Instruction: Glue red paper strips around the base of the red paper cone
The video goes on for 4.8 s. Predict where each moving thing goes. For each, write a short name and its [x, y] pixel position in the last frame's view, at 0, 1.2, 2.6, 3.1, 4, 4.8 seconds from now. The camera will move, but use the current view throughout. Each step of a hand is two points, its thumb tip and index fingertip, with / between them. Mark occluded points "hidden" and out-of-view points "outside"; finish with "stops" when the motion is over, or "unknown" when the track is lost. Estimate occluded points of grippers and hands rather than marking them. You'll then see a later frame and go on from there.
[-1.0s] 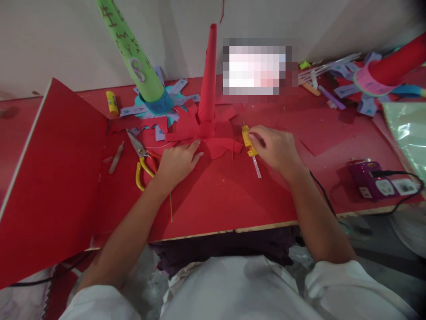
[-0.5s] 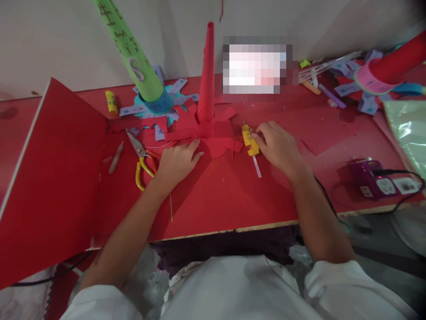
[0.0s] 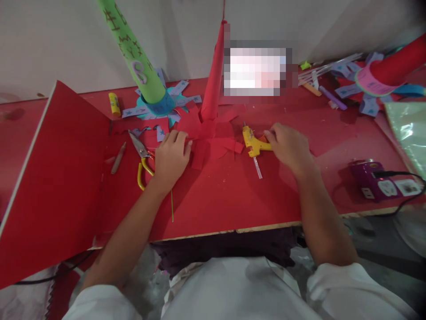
yellow hot glue gun: [254, 144] [276, 139] stops
left hand: [190, 143]/[188, 139] [204, 153]/[199, 156] [186, 141]/[188, 136] [201, 155]/[202, 150] [202, 156]/[202, 148] [197, 144]/[195, 133]
right hand: [266, 131]/[269, 137] [290, 118]/[284, 118] [221, 164]/[210, 154] [215, 168]/[207, 161] [229, 149]/[215, 151] [218, 153]/[211, 145]

